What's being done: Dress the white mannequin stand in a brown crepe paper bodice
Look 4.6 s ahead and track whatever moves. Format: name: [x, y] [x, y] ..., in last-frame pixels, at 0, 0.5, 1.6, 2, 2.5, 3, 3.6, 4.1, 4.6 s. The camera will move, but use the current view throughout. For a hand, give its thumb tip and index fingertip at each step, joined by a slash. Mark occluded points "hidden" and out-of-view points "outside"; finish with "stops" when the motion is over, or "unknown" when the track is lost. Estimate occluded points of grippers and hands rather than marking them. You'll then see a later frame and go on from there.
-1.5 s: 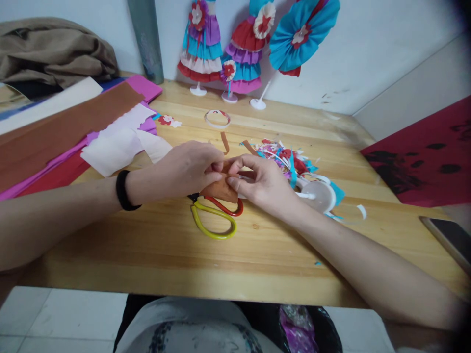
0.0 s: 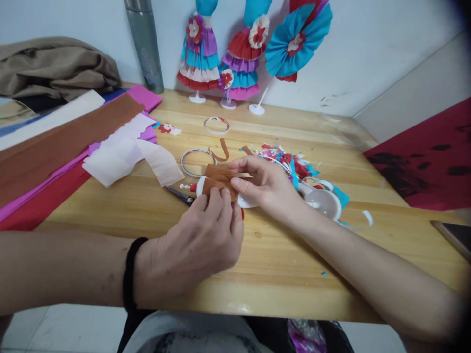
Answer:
brown crepe paper bodice: [220, 181] [220, 184] [220, 182] [219, 182] [218, 185] [218, 186] [226, 191] [224, 188] [222, 187]
left hand: [231, 222]/[236, 203] [229, 220]/[233, 204] [234, 221]/[237, 204] [234, 219]/[237, 204] [234, 224]/[236, 207] [233, 223]/[233, 213] [230, 220]/[224, 216] [222, 223]/[220, 225] [223, 222]/[220, 222]
right hand: [228, 181]/[228, 171] [228, 180]/[229, 185] [229, 178]/[233, 181] [232, 188]/[230, 190] [235, 194]/[228, 200] [237, 195]/[230, 205] [242, 193]/[234, 195] [239, 203]/[232, 206] [239, 201]/[235, 206]

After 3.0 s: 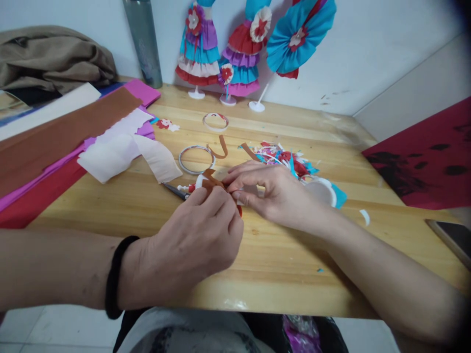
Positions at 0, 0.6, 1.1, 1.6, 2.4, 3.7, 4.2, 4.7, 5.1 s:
white mannequin stand: [241, 197] [244, 197] [241, 196] [241, 196] [242, 185] [243, 191] [249, 185] [262, 121] [276, 107]
brown crepe paper bodice: [216, 183] [224, 188] [222, 185] [220, 185] [219, 184] [223, 188] [223, 181] [271, 63] [293, 41]
left hand: [230, 220]/[230, 211] [228, 217]/[222, 213] [219, 220]/[217, 222] [220, 219]/[218, 220] [220, 219]/[216, 221] [225, 223]/[222, 216] [208, 143]/[198, 153] [235, 133]/[252, 105] [294, 93]/[282, 70]
right hand: [235, 193]/[228, 202] [239, 190]/[232, 192] [237, 201]/[230, 203] [237, 199]/[232, 204] [233, 190]/[229, 189] [236, 201]/[224, 195] [242, 195]/[224, 182] [289, 89]/[252, 80] [299, 74]/[267, 53]

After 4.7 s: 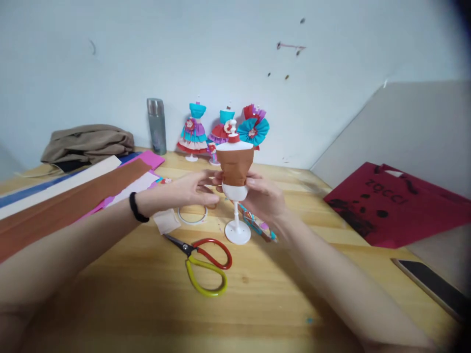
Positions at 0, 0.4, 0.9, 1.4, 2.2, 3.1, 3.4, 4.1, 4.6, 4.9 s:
white mannequin stand: [235, 192] [242, 184] [240, 183] [237, 181] [253, 194] [258, 196] [255, 196] [256, 198] [248, 191] [241, 193]
brown crepe paper bodice: [235, 166] [244, 157] [240, 156] [236, 153] [259, 168] [266, 169] [265, 170] [271, 173] [267, 175] [262, 169]
left hand: [220, 199]/[230, 180] [247, 181]/[243, 164] [243, 174]/[243, 170] [241, 170]/[242, 168] [253, 185]/[249, 185] [259, 187]/[255, 185] [260, 189]/[250, 189] [262, 194]/[246, 197] [259, 188]/[254, 182] [255, 188]/[247, 189]
right hand: [243, 182]/[227, 172] [249, 172]/[233, 158] [246, 170]/[241, 162] [242, 168]/[239, 159] [287, 158]/[290, 158] [300, 153]/[296, 159] [291, 148]/[296, 159] [296, 148]/[307, 149] [277, 159]/[272, 162] [331, 143]/[329, 120]

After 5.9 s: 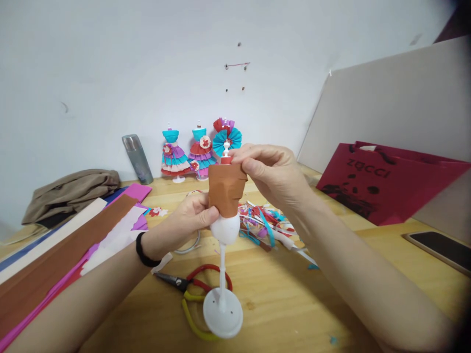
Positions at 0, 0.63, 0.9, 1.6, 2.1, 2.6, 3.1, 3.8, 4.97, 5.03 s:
white mannequin stand: [224, 228] [223, 243] [221, 243] [211, 201] [211, 202] [209, 205] stops
brown crepe paper bodice: [226, 188] [223, 197] [221, 197] [204, 168] [208, 171] [207, 174] stops
left hand: [226, 209]/[233, 215] [215, 219]/[237, 220] [213, 220]/[237, 226] [210, 185]/[214, 181] [210, 187]/[212, 196] [208, 185]/[202, 204] [203, 188]/[202, 203] [204, 190]/[205, 204] [207, 185]/[206, 203] [207, 187]/[208, 202]
right hand: [235, 163]/[237, 168] [233, 164]/[232, 175] [229, 169]/[230, 176] [213, 180]/[216, 184] [209, 190]/[215, 188] [209, 192]/[210, 189] [206, 196]/[206, 190] [208, 193]/[209, 188] [209, 192]/[215, 192] [209, 193]/[214, 191]

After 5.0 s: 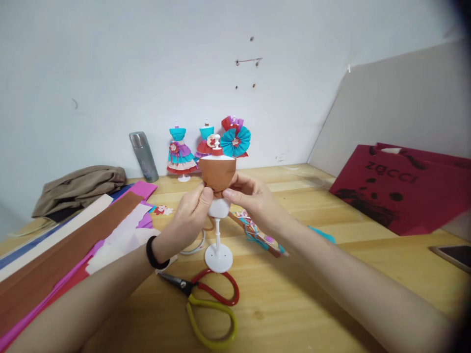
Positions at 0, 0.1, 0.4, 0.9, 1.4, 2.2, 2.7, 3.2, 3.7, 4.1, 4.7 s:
white mannequin stand: [219, 208] [219, 208] [220, 208] [226, 213] [231, 215] [230, 221] [231, 212] [214, 195] [216, 198] [215, 198] [223, 205]
brown crepe paper bodice: [218, 176] [218, 175] [221, 176] [229, 181] [233, 183] [233, 185] [237, 178] [231, 177] [235, 182] [230, 174] [236, 175]
left hand: [216, 185]/[215, 203] [216, 187]/[217, 202] [220, 188]/[224, 197] [222, 193]/[228, 201] unknown
right hand: [219, 192]/[224, 192] [219, 193]/[223, 192] [224, 195]/[226, 191] [242, 172]/[239, 164] [245, 162]/[245, 168] [246, 165]/[247, 168] [253, 148]/[255, 155] [238, 167]/[240, 139] [235, 167]/[235, 167] [247, 158]/[248, 138] [252, 151]/[251, 161]

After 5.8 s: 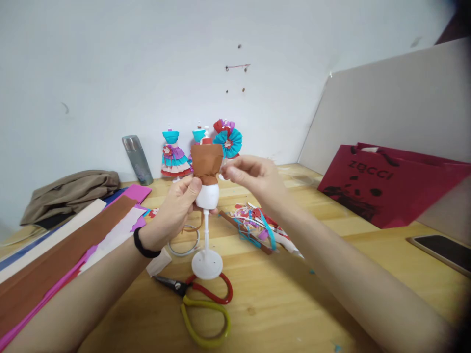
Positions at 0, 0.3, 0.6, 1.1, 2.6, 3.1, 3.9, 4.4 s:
brown crepe paper bodice: [208, 163] [206, 166] [208, 169] [206, 170] [209, 171] [209, 168] [208, 169] [194, 165]
left hand: [207, 177]/[210, 191] [210, 181]/[210, 190] [212, 182]/[208, 194] [211, 185]/[204, 202] [214, 188]/[211, 196] [215, 188]/[213, 194] [216, 190]/[218, 192] [195, 186]/[205, 178]
right hand: [221, 169]/[224, 175] [208, 184]/[208, 187] [207, 188]/[206, 188] [209, 189]/[208, 187] [210, 189]/[210, 188] [209, 189]/[212, 187] [213, 187]/[213, 185] [213, 189]/[212, 184]

